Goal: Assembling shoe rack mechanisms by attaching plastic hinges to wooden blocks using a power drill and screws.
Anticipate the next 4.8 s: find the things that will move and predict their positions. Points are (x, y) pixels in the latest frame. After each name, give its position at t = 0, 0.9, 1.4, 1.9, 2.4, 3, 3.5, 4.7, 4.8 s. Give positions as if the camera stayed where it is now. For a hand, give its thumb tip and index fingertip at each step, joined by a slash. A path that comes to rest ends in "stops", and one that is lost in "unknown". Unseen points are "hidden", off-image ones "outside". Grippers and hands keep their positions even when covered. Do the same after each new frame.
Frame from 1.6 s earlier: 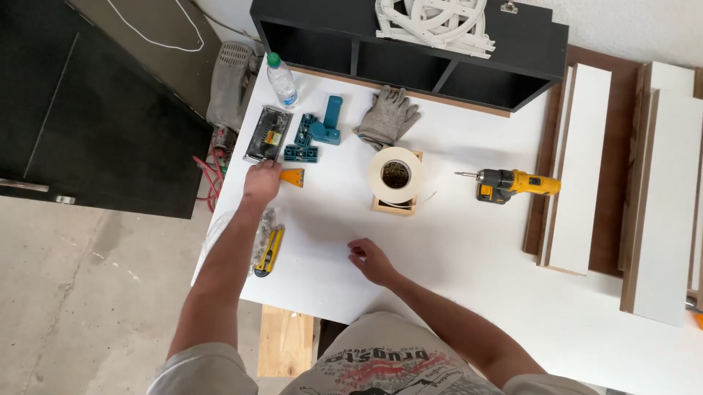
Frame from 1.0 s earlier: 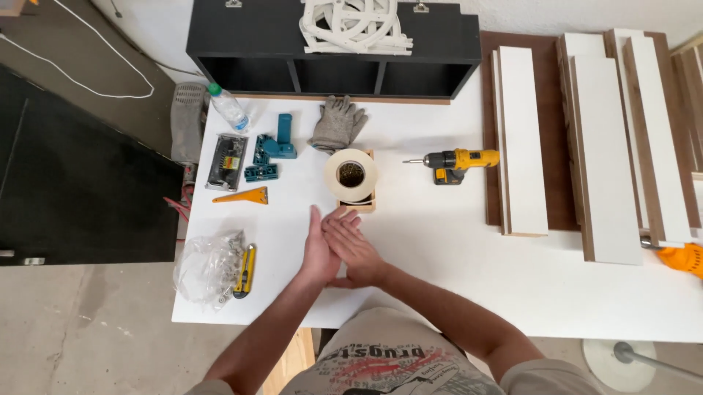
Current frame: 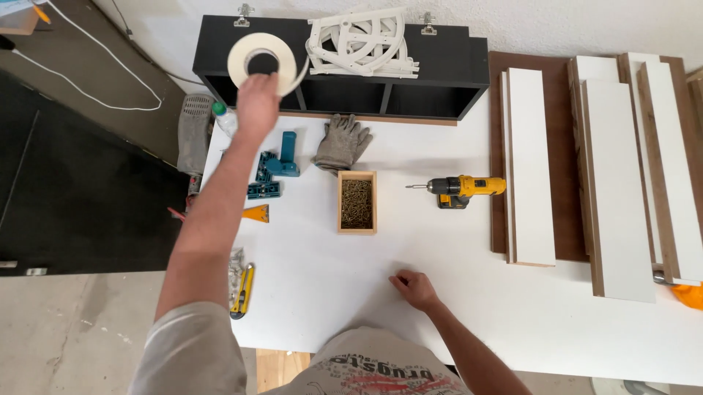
white plastic fan-shaped hinge: hidden hidden hidden hidden hidden hidden hidden (537, 328) (555, 322)
left hand: (277, 98)/(275, 75) (397, 281)/(398, 261) (397, 283)/(397, 258) (465, 323)/(469, 308) (367, 136)/(366, 132) (349, 77)/(365, 55) unknown
right hand: (393, 279)/(398, 286) (399, 264)/(390, 269) (441, 304)/(405, 292) (457, 317)/(450, 299) (464, 284)/(465, 297) (463, 281)/(468, 295) (462, 280)/(465, 292) (577, 328)/(567, 327) (582, 333)/(570, 327)

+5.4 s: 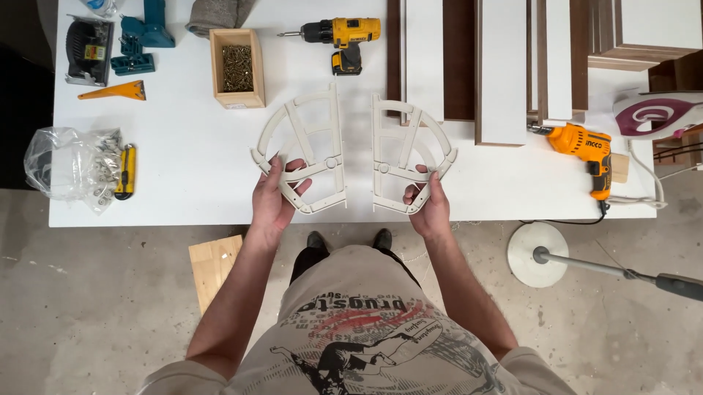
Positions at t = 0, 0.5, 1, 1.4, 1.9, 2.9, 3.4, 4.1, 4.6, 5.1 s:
white plastic fan-shaped hinge: (302, 150) (292, 141) (232, 174) (210, 171) (208, 166) (210, 173) stops
white plastic fan-shaped hinge: (410, 153) (397, 146) (403, 173) (407, 177) (409, 174) (422, 168) stops
narrow white laminated board: (556, 60) (556, 60) (556, 60) (556, 60) (556, 60) (556, 60) (556, 60) (550, 37) (555, 31) (331, 184)
left hand: (275, 159)/(283, 155) (265, 150)/(271, 146) (206, 178)/(209, 185) (194, 176)/(181, 188) (188, 175)/(169, 183) (422, 218)/(428, 172) (401, 196)/(395, 191) (412, 196)/(404, 193) (424, 176)/(416, 169) (446, 212)/(470, 185)
right hand: (437, 172)/(420, 168) (419, 168)/(407, 163) (416, 186)/(412, 186) (420, 189)/(434, 198) (430, 183)/(439, 195) (446, 171)/(402, 163) (523, 157)/(520, 164) (548, 82)/(576, 79) (567, 120)/(580, 105) (480, 225)/(462, 196)

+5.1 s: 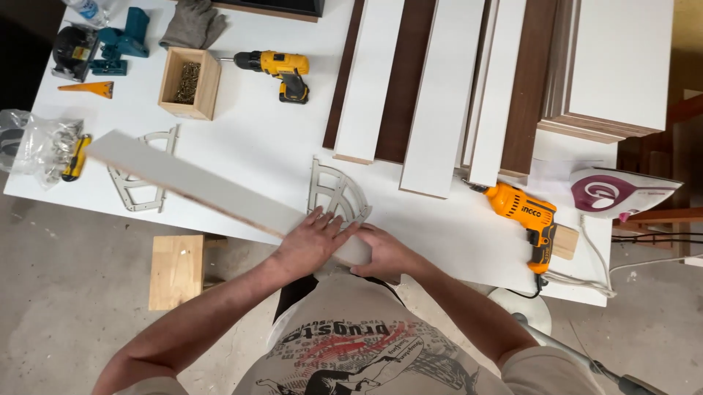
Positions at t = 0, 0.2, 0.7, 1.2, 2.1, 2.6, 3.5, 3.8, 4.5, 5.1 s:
white plastic fan-shaped hinge: (336, 195) (336, 195) (339, 199) (336, 214) (271, 189) (272, 187) (269, 187) (271, 188) (263, 176) (271, 197)
narrow white laminated board: (225, 197) (224, 239) (267, 241) (252, 243) (247, 266) (253, 267) (264, 262) (255, 268) (222, 274) (214, 281)
left hand: (332, 248)/(355, 225) (301, 256)/(327, 241) (255, 261)/(263, 233) (242, 262)/(251, 247) (267, 271)/(271, 274) (268, 275)/(271, 274) (265, 279)/(263, 278) (257, 282)/(258, 285) (246, 280)/(255, 283) (234, 245)/(237, 253)
right hand: (350, 268)/(346, 235) (336, 242)/(336, 237) (341, 233)/(355, 235) (342, 249)/(355, 248) (270, 241)/(264, 223) (266, 246)/(262, 232) (266, 257)/(257, 244) (259, 272)/(258, 247) (247, 269)/(239, 235) (233, 277)/(219, 259)

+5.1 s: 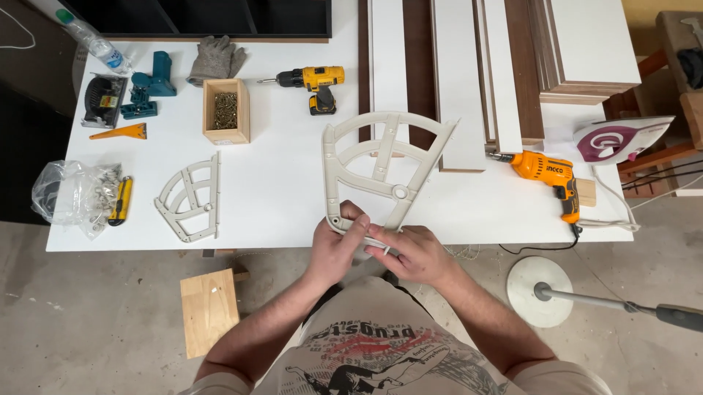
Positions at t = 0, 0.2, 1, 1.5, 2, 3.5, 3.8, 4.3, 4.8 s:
white plastic fan-shaped hinge: (381, 173) (375, 180) (393, 233) (380, 245) (325, 277) (424, 278) (432, 275) (362, 236) (351, 218)
narrow white laminated board: (360, 250) (357, 260) (376, 305) (346, 305) (297, 312) (368, 301) (371, 302) (354, 293) (348, 271)
small wooden stool: (210, 312) (210, 312) (210, 312) (210, 312) (210, 309) (333, 270) (331, 279) stops
left hand: (364, 218)/(364, 228) (363, 228)/(359, 240) (351, 283)/(357, 274) (257, 332)/(252, 341) (217, 340)/(220, 349) (299, 276)/(301, 271) (302, 290)/(296, 284) (328, 280)/(331, 275) (346, 258)/(342, 257)
right hand: (373, 245)/(366, 227) (370, 253)/(364, 238) (393, 295)/(392, 283) (374, 313)/(377, 300) (322, 328)/(315, 334) (405, 338)/(405, 330) (417, 335)/(419, 330) (369, 285)/(367, 280) (360, 268)/(357, 261)

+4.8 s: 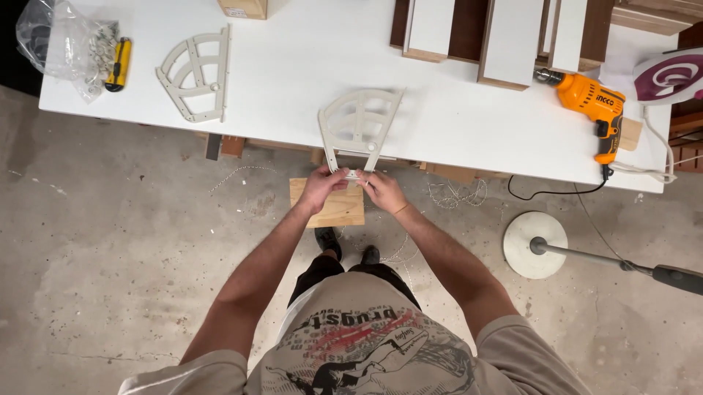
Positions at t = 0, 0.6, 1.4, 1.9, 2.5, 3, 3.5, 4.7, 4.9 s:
white plastic fan-shaped hinge: (358, 129) (357, 128) (355, 130) (353, 128) (357, 125) (363, 121) stops
orange corded power drill: (591, 100) (591, 100) (591, 100) (591, 100) (591, 100) (591, 100) (591, 100) (537, 130) (515, 136)
left hand: (347, 169)/(343, 169) (345, 174)/(343, 170) (351, 175)/(347, 171) (354, 178)/(346, 170) (354, 171)/(352, 175) (362, 172)/(356, 174) (366, 168)/(364, 170) stops
right hand: (360, 184)/(358, 176) (355, 189)/(357, 174) (360, 172)/(366, 176) (360, 172)/(366, 173) (364, 169)/(369, 171) (372, 168)/(377, 172) (560, 135)/(561, 132) (558, 179)/(574, 162) (531, 169)/(550, 159)

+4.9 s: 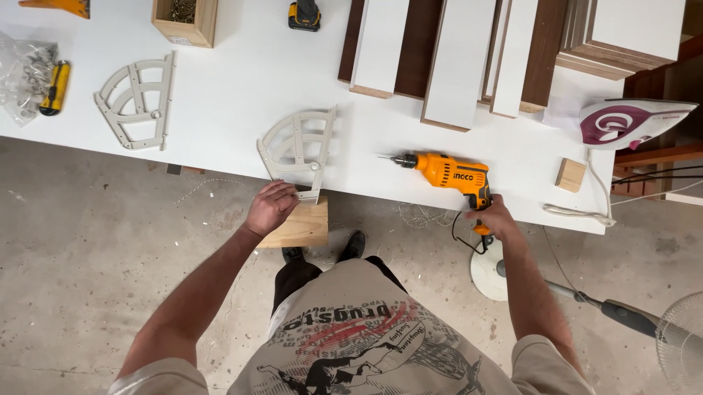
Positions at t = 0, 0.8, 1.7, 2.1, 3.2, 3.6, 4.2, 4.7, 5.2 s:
orange corded power drill: (454, 174) (377, 193) (289, 188) (282, 182) (268, 193) (309, 167) (443, 175) (449, 138) (442, 140)
right hand: (466, 210)/(488, 199) (408, 225)/(422, 213) (319, 207)/(335, 196) (311, 202)/(335, 188) (300, 206)/(316, 199) (346, 192)/(363, 176) (469, 189)/(460, 199) (468, 153)/(477, 166) (417, 131)/(421, 131)

